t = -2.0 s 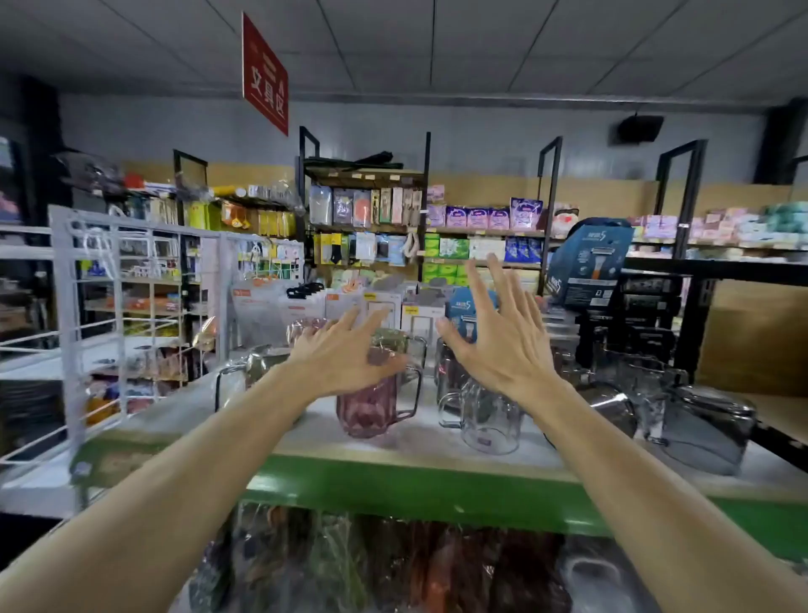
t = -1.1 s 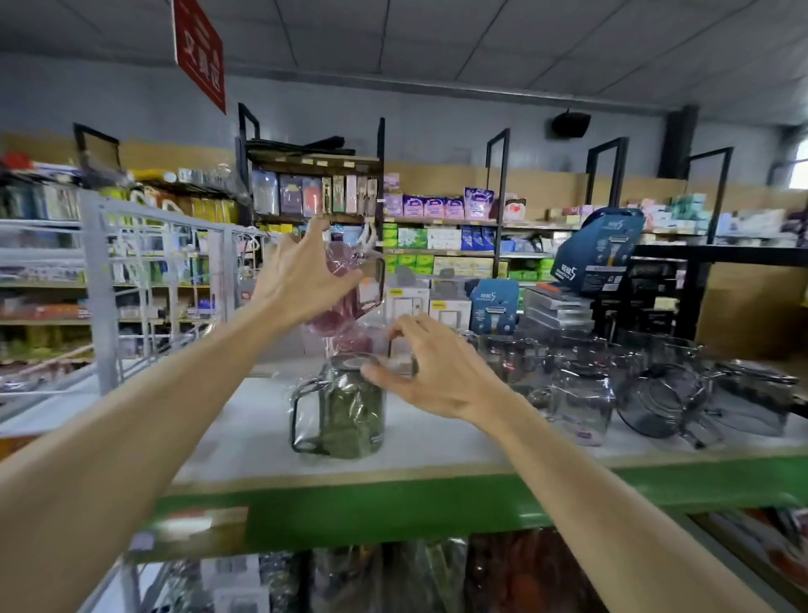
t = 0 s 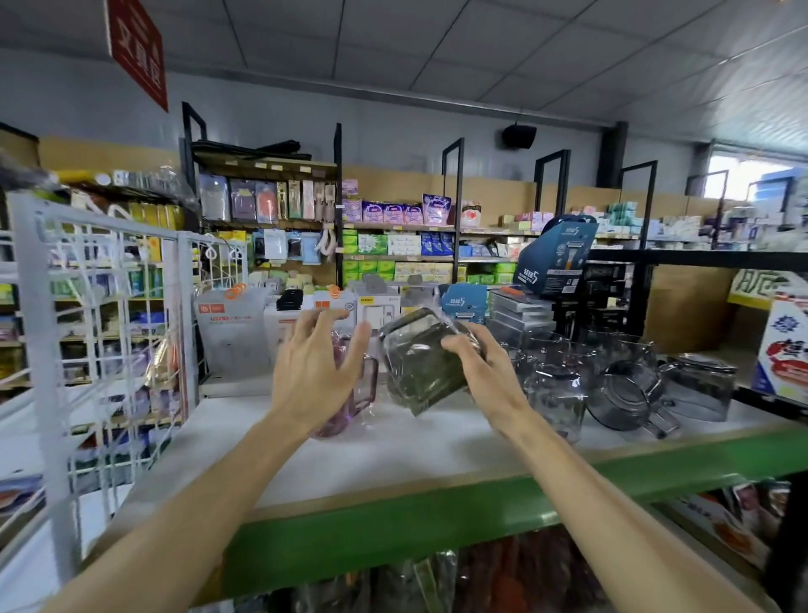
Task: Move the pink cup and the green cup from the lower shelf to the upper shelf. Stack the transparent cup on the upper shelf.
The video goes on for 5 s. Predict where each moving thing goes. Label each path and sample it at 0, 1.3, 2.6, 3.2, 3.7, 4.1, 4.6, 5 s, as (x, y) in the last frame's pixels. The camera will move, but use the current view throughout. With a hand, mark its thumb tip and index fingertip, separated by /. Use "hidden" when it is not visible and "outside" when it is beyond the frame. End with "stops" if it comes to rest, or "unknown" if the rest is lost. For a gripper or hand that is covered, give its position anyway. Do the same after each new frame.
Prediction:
green translucent mug in plastic wrap: (423, 363) (419, 401) stops
smoky gray transparent mug: (697, 387) (697, 387) (788, 374) outside (744, 317) (612, 336) (540, 407) (542, 413)
clear faceted glass mug: (555, 402) (555, 402) (715, 333) (699, 386) (697, 379) stops
left hand: (370, 324)/(348, 312) (547, 370)/(511, 323) (754, 318)/(708, 302) (731, 351)/(687, 338) (756, 314)/(708, 281) (658, 320)/(588, 284) (599, 397)/(533, 375) (617, 364)/(579, 327)
right hand: (438, 340)/(440, 330) (561, 353)/(546, 320) (777, 366)/(764, 334) (798, 352)/(790, 327) (745, 291)/(718, 300) (643, 312)/(631, 300) (582, 384)/(553, 367) (638, 378)/(628, 375)

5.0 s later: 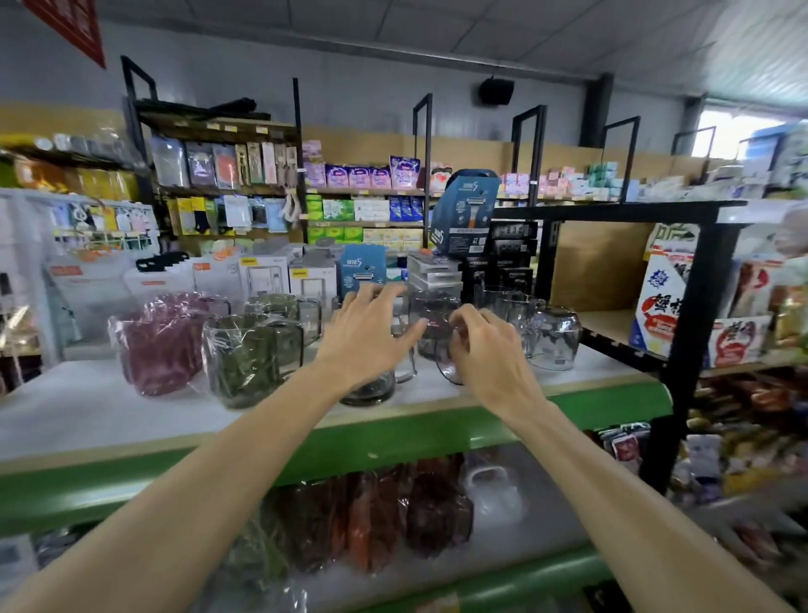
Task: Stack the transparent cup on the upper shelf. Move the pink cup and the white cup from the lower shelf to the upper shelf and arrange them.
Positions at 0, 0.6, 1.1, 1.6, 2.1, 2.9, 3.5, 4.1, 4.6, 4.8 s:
smoky gray transparent mug: (454, 356) (484, 343) (483, 341) (468, 352) stops
clear faceted glass mug: (553, 339) (553, 339) (553, 339) (553, 339) (549, 330) (550, 319) (555, 333) (548, 337) stops
left hand: (427, 318)/(405, 282) (501, 352)/(468, 322) (510, 325)/(482, 300) (507, 310)/(468, 312) (532, 289)/(507, 279) (591, 302)/(550, 270) (591, 331)/(561, 284) (531, 527)/(505, 476) (487, 520)/(453, 462) (477, 519)/(440, 461)
right hand: (458, 333)/(452, 330) (512, 364)/(514, 356) (516, 339)/(513, 333) (513, 324)/(502, 310) (537, 325)/(538, 304) (590, 300)/(579, 280) (598, 323)/(592, 302) (575, 472)/(564, 449) (484, 494)/(481, 460) (468, 506)/(466, 482)

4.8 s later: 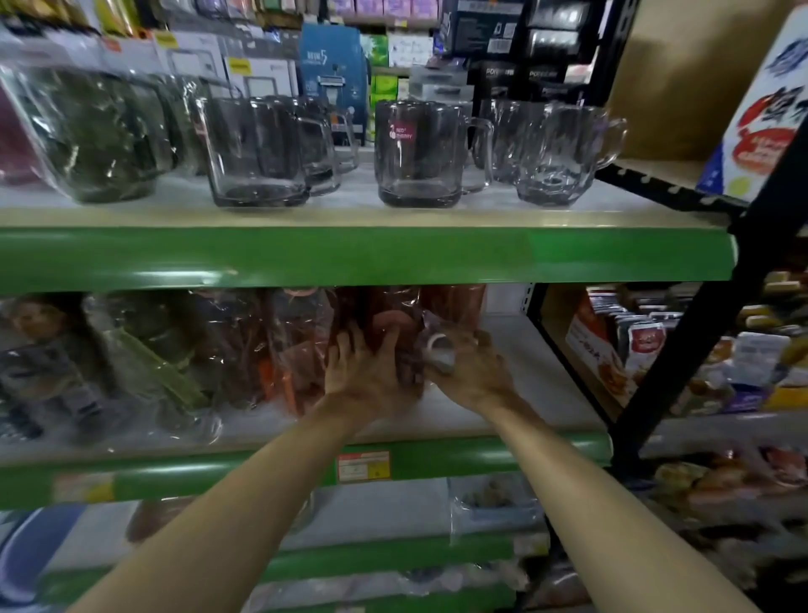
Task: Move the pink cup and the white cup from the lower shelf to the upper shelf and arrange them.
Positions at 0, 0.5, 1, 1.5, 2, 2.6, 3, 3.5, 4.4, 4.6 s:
green translucent mug in plastic wrap: (85, 133) (85, 133) (85, 133) (85, 133) (85, 133) (85, 133) (85, 133) (79, 141) (112, 143) (99, 139)
pink translucent mug in plastic wrap: (394, 363) (399, 372) (234, 427) outside outside outside outside outside outside outside
white mug in plastic wrap: (443, 350) (459, 349) (355, 372) outside outside outside outside outside outside outside
left hand: (423, 383)/(395, 318) (425, 412)/(419, 335) (285, 495)/(270, 354) outside outside outside outside outside outside outside
right hand: (417, 369)/(422, 345) (431, 369)/(447, 332) (307, 395)/(368, 298) outside outside outside outside outside (1, 67)/(41, 56) outside/(12, 36)

